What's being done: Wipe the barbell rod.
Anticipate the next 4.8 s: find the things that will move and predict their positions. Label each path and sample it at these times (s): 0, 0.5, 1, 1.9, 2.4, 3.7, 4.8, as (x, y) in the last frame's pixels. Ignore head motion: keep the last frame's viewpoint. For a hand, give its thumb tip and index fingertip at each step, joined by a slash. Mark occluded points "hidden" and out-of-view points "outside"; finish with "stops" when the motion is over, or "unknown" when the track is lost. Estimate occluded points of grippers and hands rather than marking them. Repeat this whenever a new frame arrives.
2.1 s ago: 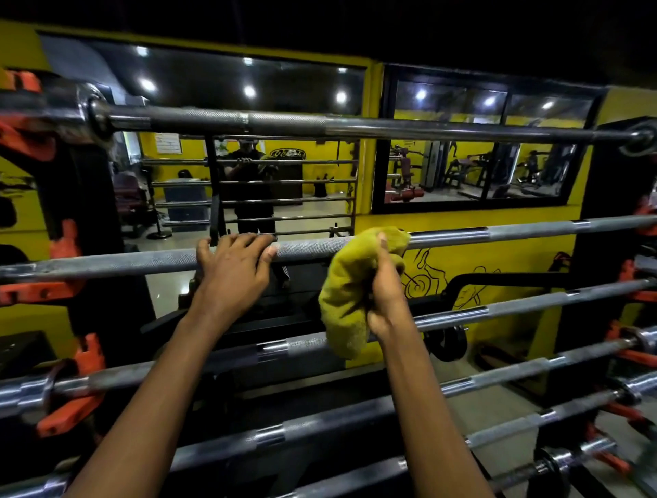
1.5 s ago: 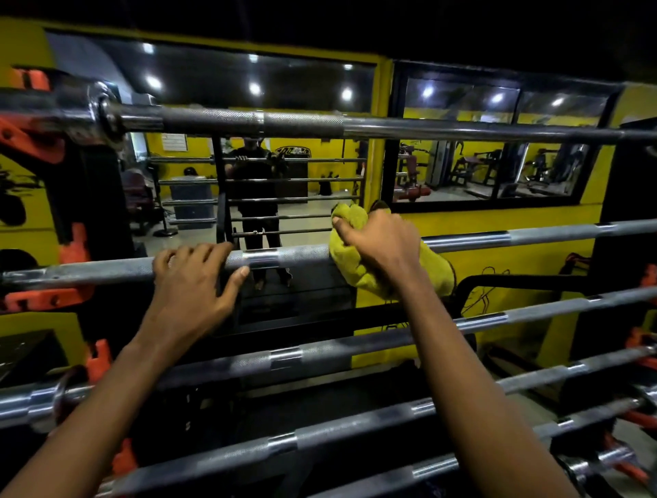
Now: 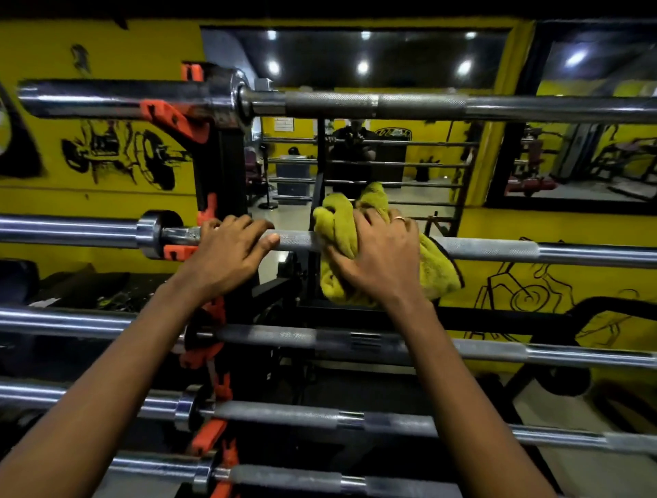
yellow-green cleaning cloth: (378, 249) (359, 276) (342, 301) (269, 244) (263, 244) (126, 235) (131, 229)
left hand: (274, 233)/(271, 229) (272, 236)/(265, 234) (270, 238)/(264, 224) (128, 221)/(135, 226) (127, 221)/(138, 224) outside outside/(1, 213)

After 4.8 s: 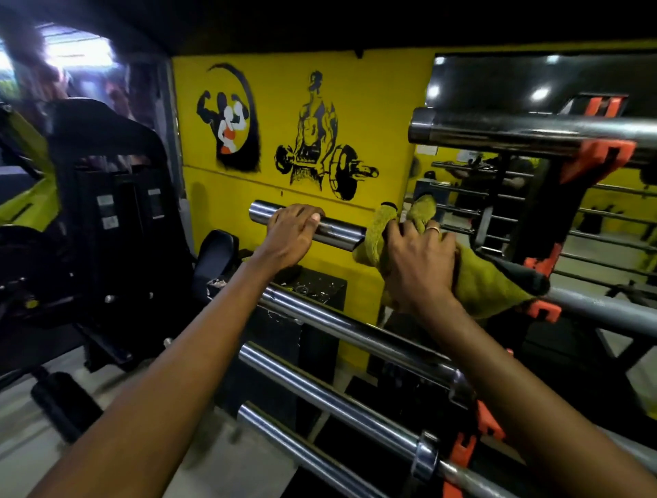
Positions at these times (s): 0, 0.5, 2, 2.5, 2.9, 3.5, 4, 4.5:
yellow-green cleaning cloth: (441, 259) (458, 266) (300, 214) (394, 245) (446, 259) (331, 226) (439, 257) (336, 228)
left hand: (314, 216)/(321, 216) (303, 218)/(311, 216) (213, 229)/(226, 234) (268, 201)/(279, 203) (281, 202)/(271, 213) (269, 189)/(274, 211) (269, 195)/(268, 210) (262, 191)/(264, 198)
right hand: (392, 274)/(401, 230) (403, 275)/(415, 226) (254, 228)/(273, 209) (333, 242)/(365, 231) (368, 268)/(397, 225) (285, 236)/(303, 214) (363, 226)/(408, 231) (295, 236)/(312, 203)

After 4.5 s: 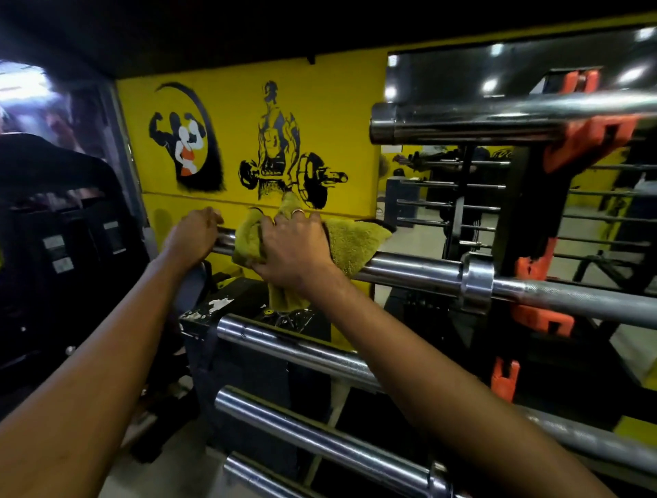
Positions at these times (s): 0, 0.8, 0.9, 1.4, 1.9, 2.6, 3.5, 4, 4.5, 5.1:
yellow-green cleaning cloth: (303, 249) (401, 285) (367, 288) (350, 356) (292, 336) (384, 370) (381, 372) (311, 347) (424, 386) (295, 340)
left hand: (215, 215)/(220, 222) (242, 238)/(242, 236) (244, 237)/(243, 234) (220, 333)/(221, 322) (207, 344)/(218, 320) (236, 314)/(246, 312) (231, 299)/(251, 315) (239, 319)/(246, 315) (245, 306)/(236, 319) (220, 319)/(234, 316)
right hand: (256, 264)/(272, 223) (355, 309)/(369, 257) (340, 320)/(340, 269) (321, 356)/(328, 315) (235, 330)/(256, 293) (319, 359)/(345, 334) (305, 357)/(342, 340) (268, 341)/(286, 308) (363, 366)/(388, 350) (254, 362)/(270, 324)

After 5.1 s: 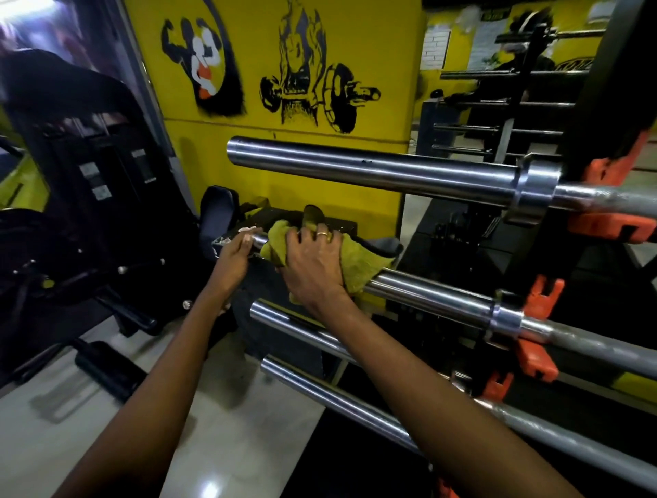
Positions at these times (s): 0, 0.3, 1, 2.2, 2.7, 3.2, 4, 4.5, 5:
yellow-green cleaning cloth: (323, 257) (378, 285) (402, 278) (444, 291) (505, 321) (630, 362) outside outside outside
left hand: (249, 235)/(263, 233) (262, 238)/(270, 232) (270, 215)/(271, 231) (310, 233)/(299, 248) (356, 253)/(349, 264) (515, 307)/(501, 290) (523, 309)/(504, 277) (573, 336)/(526, 277) (592, 345)/(598, 312)
right hand: (284, 275)/(299, 240) (344, 292)/(359, 246) (340, 269)/(372, 259) (387, 303)/(419, 262) (474, 329)/(490, 279) (617, 408)/(605, 334) outside outside outside

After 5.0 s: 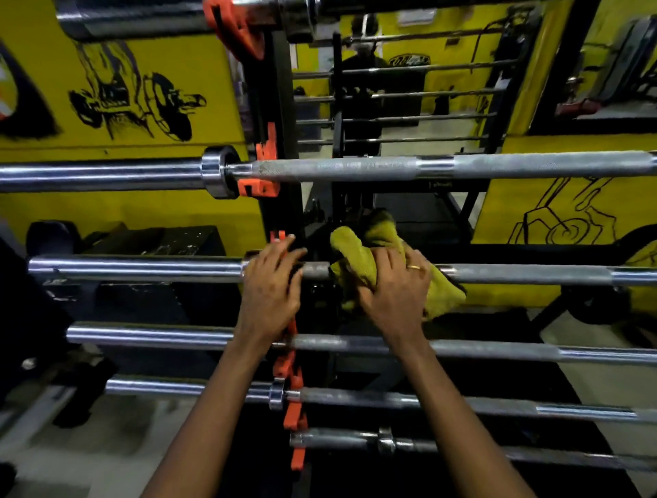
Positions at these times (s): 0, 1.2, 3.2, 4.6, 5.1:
yellow-green cleaning cloth: (390, 267) (389, 327) (480, 310) (567, 272) (569, 291)
left hand: (300, 269)/(299, 246) (319, 263)/(321, 253) (405, 258)/(408, 250) (489, 275)/(503, 248) (507, 263)/(507, 260)
right hand: (363, 282)/(376, 256) (415, 300)/(395, 302) (505, 287)/(502, 292) (568, 287)/(575, 249) unknown

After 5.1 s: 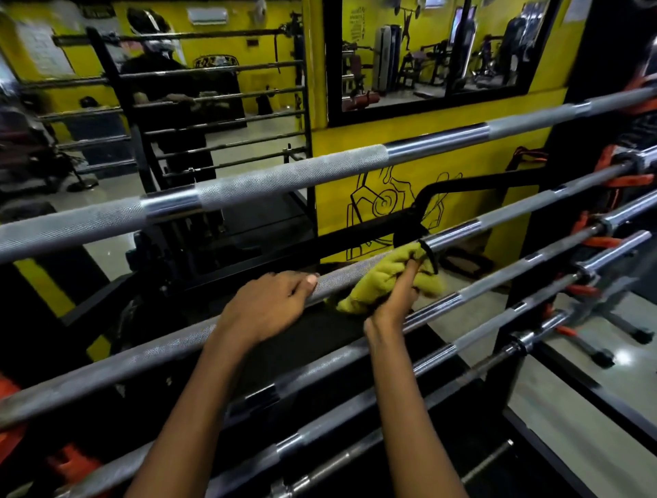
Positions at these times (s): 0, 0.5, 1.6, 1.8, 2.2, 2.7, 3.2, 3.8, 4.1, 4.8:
yellow-green cleaning cloth: (374, 283) (382, 299) (411, 253) (442, 233) (457, 246) (450, 265) (480, 223) (500, 215) (518, 204) (517, 240)
left hand: (313, 278)/(317, 270) (318, 280)/(322, 268) (376, 271)/(376, 239) (372, 279)/(375, 247) (374, 277)/(381, 242) (391, 258)/(385, 247) (433, 252)/(416, 235) (440, 246)/(445, 220) (462, 231)/(450, 232) (463, 225)/(444, 231)

